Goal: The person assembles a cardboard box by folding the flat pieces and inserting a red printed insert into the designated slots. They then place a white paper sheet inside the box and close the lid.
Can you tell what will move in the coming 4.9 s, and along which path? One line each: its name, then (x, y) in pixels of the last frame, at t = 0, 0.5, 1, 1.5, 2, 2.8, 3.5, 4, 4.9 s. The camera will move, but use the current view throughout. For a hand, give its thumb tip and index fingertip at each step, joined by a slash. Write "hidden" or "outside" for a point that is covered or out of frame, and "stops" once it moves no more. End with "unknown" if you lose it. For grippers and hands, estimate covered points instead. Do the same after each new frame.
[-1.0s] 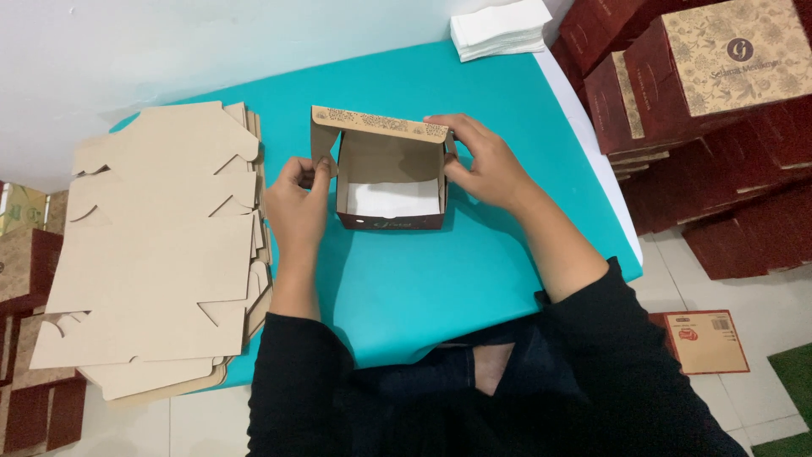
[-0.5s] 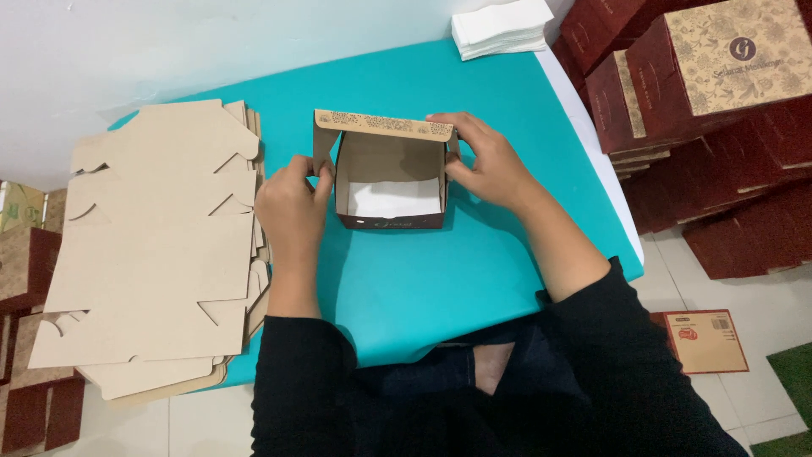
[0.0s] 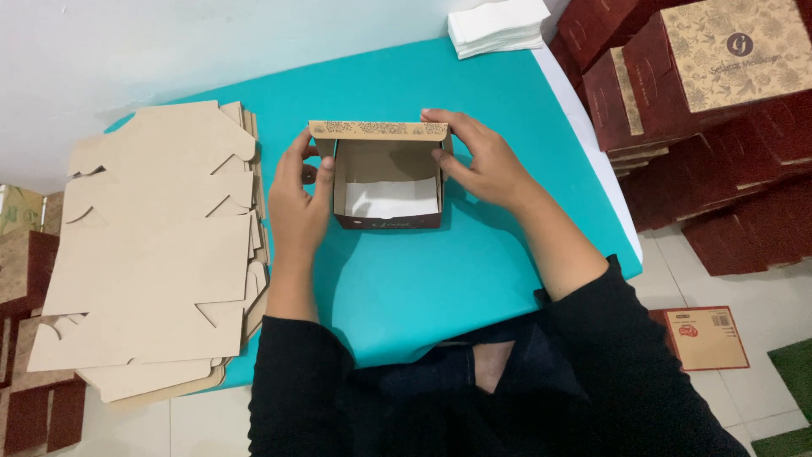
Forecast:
left hand: (327, 158)/(308, 132) (338, 171)/(328, 140) (352, 178)/(339, 137) (339, 178)/(334, 145) (340, 173)/(332, 134) (329, 166)/(324, 138) (346, 181)/(332, 128) (335, 197)/(344, 152) (332, 163)/(323, 135)
right hand: (441, 153)/(425, 115) (437, 152)/(425, 116) (442, 154)/(432, 103) (450, 152)/(430, 108) (450, 157)/(428, 112) (451, 156)/(428, 113) (454, 162)/(424, 119) (462, 167)/(419, 137) (469, 171)/(417, 139)

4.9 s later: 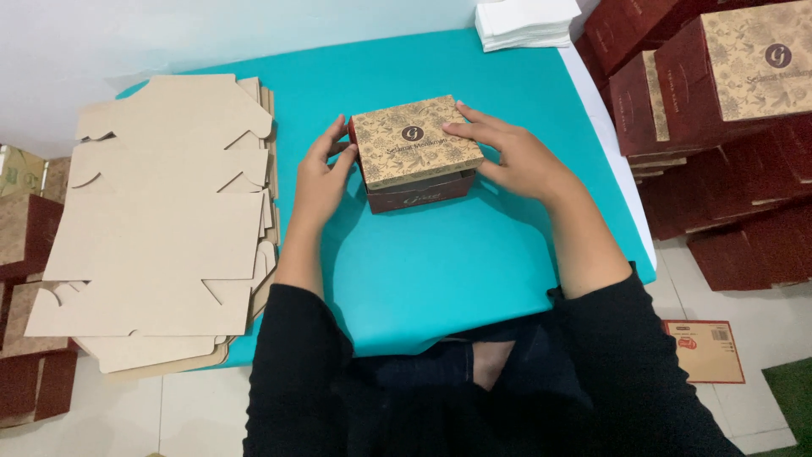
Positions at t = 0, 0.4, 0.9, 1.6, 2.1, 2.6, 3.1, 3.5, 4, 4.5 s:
left hand: (352, 146)/(345, 117) (351, 127)/(356, 115) (369, 140)/(353, 102) (383, 197)/(384, 175) (378, 189)/(383, 182) (375, 185)/(382, 181) (380, 182)/(382, 181) (381, 186)/(381, 186) (382, 188)/(374, 169) (393, 187)/(366, 156)
right hand: (493, 165)/(443, 128) (491, 161)/(442, 128) (472, 170)/(452, 116) (472, 168)/(461, 157) (470, 169)/(462, 159) (469, 167)/(461, 160) (472, 166)/(464, 157) (471, 166)/(462, 157) (469, 164)/(462, 159) (461, 174)/(459, 140)

